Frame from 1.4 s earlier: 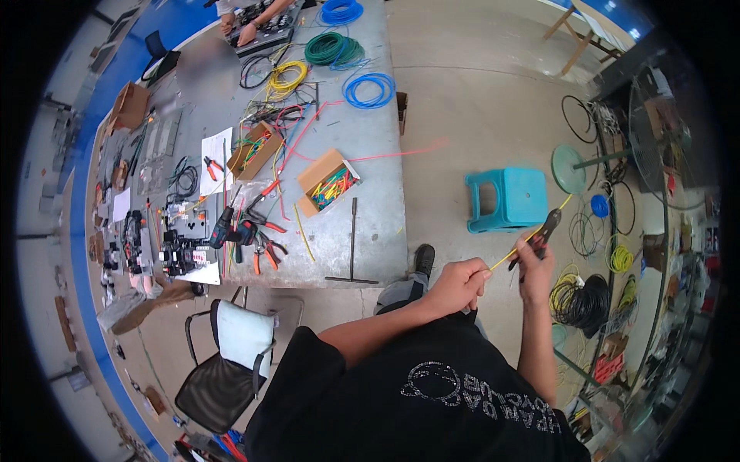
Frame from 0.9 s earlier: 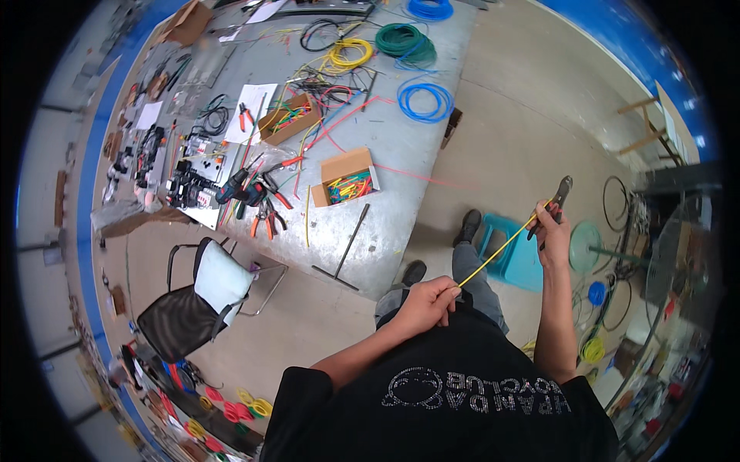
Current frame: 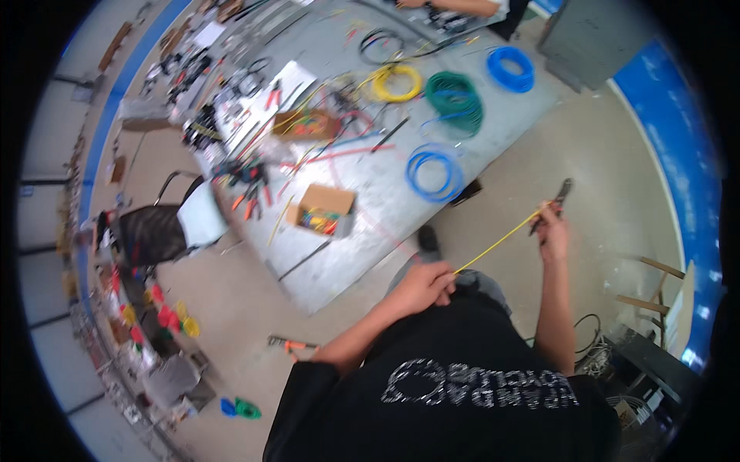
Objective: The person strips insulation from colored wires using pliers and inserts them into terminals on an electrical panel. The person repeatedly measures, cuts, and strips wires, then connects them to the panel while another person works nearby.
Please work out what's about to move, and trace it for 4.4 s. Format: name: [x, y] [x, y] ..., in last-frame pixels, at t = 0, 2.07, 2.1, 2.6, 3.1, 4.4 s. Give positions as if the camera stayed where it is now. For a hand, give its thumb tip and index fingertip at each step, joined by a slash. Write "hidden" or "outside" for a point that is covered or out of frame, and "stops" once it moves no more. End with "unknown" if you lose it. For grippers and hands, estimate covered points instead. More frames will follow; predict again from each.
dark-handled wire cutting pliers: [556, 202] [498, 62] [495, 72] [478, 98] [477, 102] [462, 173]
yellow and green wire bunch: [495, 245] [459, 91] [462, 86] [475, 114] [473, 122] [426, 172]
left hand: [450, 276]/[451, 282] [456, 135]/[463, 135] [459, 134]/[466, 133] [488, 149]/[482, 138] [482, 162]/[483, 160] [407, 125]/[412, 125]
right hand: [545, 201]/[543, 203] [489, 73]/[490, 72] [485, 79]/[486, 79] [468, 106]/[470, 110] [467, 110]/[470, 115] [469, 182]/[471, 187]

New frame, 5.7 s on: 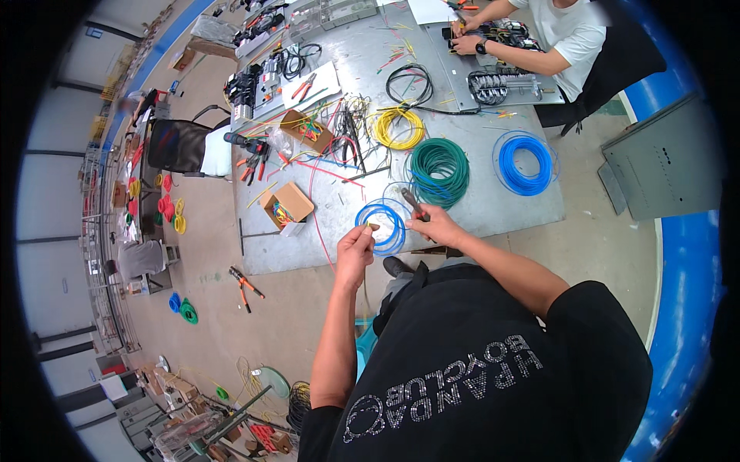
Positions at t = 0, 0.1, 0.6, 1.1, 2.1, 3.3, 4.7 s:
dark-handled wire cutting pliers: [416, 208] [414, 208] [358, 242] [370, 260] [387, 287] [398, 365] [210, 325]
yellow and green wire bunch: [367, 260] [370, 253] [367, 265] [336, 267] [346, 269] [349, 358] [195, 328]
left hand: [367, 226]/[376, 227] [361, 216]/[371, 213] [304, 218]/[311, 207] [278, 248]/[281, 238] [308, 231]/[315, 222] [348, 355]/[351, 348] [203, 328]/[204, 325]
right hand: [405, 225]/[412, 225] [401, 233]/[406, 228] [359, 263]/[363, 261] [373, 280]/[379, 277] [382, 302]/[387, 299] [401, 382]/[409, 377] [210, 333]/[215, 332]

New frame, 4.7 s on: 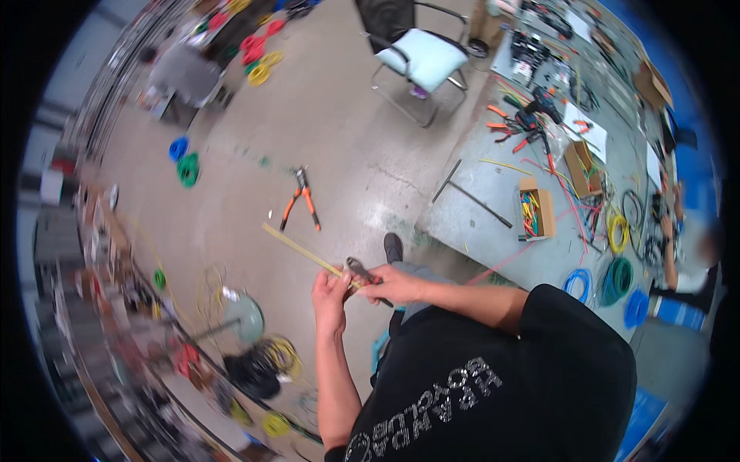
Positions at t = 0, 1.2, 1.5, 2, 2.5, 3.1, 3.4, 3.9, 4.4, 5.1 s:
dark-handled wire cutting pliers: [365, 277] [267, 56] [261, 29] outside outside [299, 7] [298, 5] [271, 3] outside outside
yellow and green wire bunch: [314, 258] [251, 54] [244, 32] [254, 9] [249, 22] [256, 48] [257, 33] [258, 7] outside outside
red wire length: hidden hidden hidden hidden [247, 13] [263, 30] [268, 32] outside outside outside
left hand: [346, 275]/[343, 267] [211, 56]/[214, 58] [248, 29]/[251, 25] [252, 9]/[253, 12] [250, 20]/[249, 23] [263, 41]/[260, 44] [266, 46]/[266, 48] [262, 5]/[261, 7] outside outside
right hand: [362, 293]/[366, 295] [259, 61]/[263, 65] [255, 33]/[259, 35] [262, 1]/[265, 2] outside [297, 8]/[298, 8] [296, 6]/[297, 6] [269, 5]/[270, 5] outside outside

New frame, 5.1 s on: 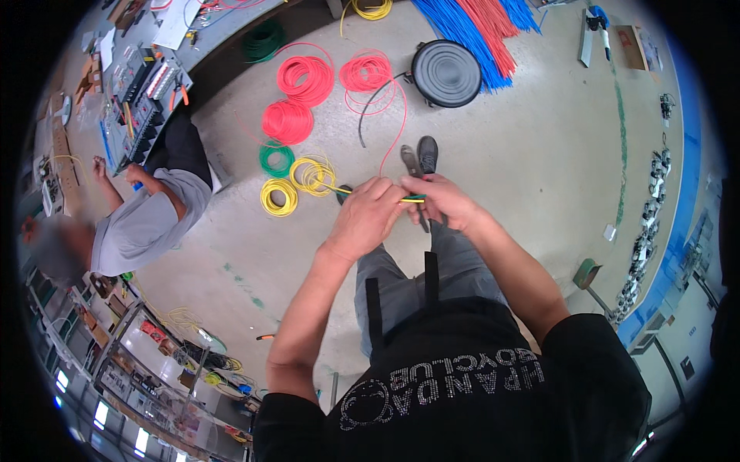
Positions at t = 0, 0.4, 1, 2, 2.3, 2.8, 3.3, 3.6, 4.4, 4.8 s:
dark-handled wire cutting pliers: [416, 177] [436, 195] [429, 199] [399, 215] [379, 184] [372, 208] [373, 207] [383, 212] [368, 206] [363, 204]
yellow and green wire bunch: [376, 195] [362, 181] [381, 172] [356, 187] [361, 198] [373, 226] [378, 229] [363, 243] [355, 257] [345, 261]
red wire length: [383, 169] [384, 173] [382, 168] [344, 179] [354, 196] [362, 228] [368, 230] [355, 239] [339, 252] [326, 262]
left hand: [406, 202]/[399, 196] [411, 214]/[409, 208] [382, 189]/[375, 171] [360, 186]/[371, 195] [370, 213]/[382, 226] [361, 227]/[384, 236] [355, 186]/[366, 183] [347, 195]/[356, 194] [344, 212]/[354, 209] [340, 218]/[350, 215]
right hand: [404, 179]/[405, 197] [424, 209]/[437, 218] [415, 212]/[418, 220] [389, 233]/[395, 228] [367, 198]/[378, 205] [363, 217]/[371, 222] [367, 218]/[369, 223] [372, 217]/[380, 226] [365, 214]/[373, 215] [365, 217]/[374, 213]

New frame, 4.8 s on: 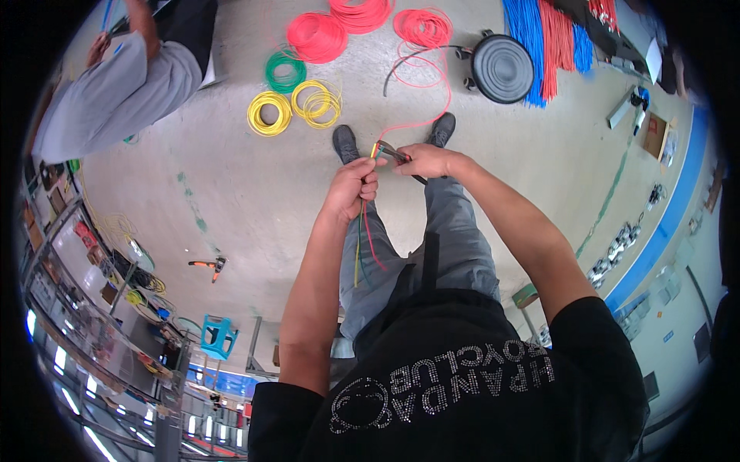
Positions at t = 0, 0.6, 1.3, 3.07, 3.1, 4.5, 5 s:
dark-handled wire cutting pliers: [398, 156] [320, 248] [316, 387] [245, 367] [244, 365] [250, 372] [251, 371]
yellow and green wire bunch: [361, 214] [290, 275] [314, 403] [314, 396] [315, 394] [324, 390] [324, 390]
red wire length: [365, 211] [278, 284] [317, 411] [313, 398] [313, 397] [327, 389] [327, 389]
left hand: [373, 161]/[385, 162] [234, 236]/[241, 226] [292, 395]/[286, 390] [311, 388]/[310, 386] [312, 387]/[312, 385] [305, 378]/[306, 376] [297, 379]/[301, 377]
right hand: [397, 171]/[404, 170] [324, 274]/[324, 249] [327, 390]/[331, 382] [252, 368]/[253, 365] [251, 366]/[252, 363] [254, 372]/[254, 370] [256, 371]/[257, 369]

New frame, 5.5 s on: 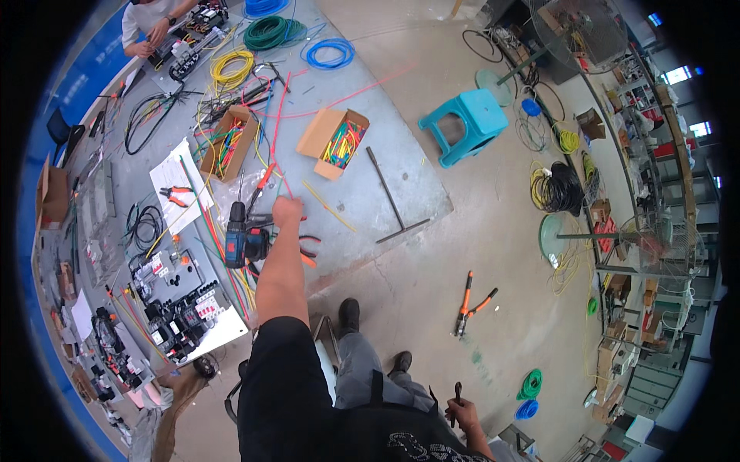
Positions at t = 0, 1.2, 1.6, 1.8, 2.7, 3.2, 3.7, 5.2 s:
dark-handled wire cutting pliers: [457, 401] [404, 267] [374, 245] [350, 252] [191, 271] [160, 277] [159, 311] [207, 316]
short red wire: [286, 187] [378, 267] [367, 310] [349, 320] [176, 318] [152, 331] [175, 366] [203, 351]
left hand: [297, 200]/[288, 203] [376, 315]/[374, 315] [361, 340]/[358, 329] [359, 347]/[361, 343] [205, 349]/[214, 348] [186, 360]/[195, 360] [204, 366]/[212, 364] [220, 367]/[225, 368]
right hand: [449, 402]/[447, 404] [391, 286]/[393, 285] [360, 264]/[359, 265] [332, 275]/[334, 274] [182, 273]/[188, 279] [155, 294]/[161, 292] [159, 333]/[165, 327] [206, 327]/[210, 325]

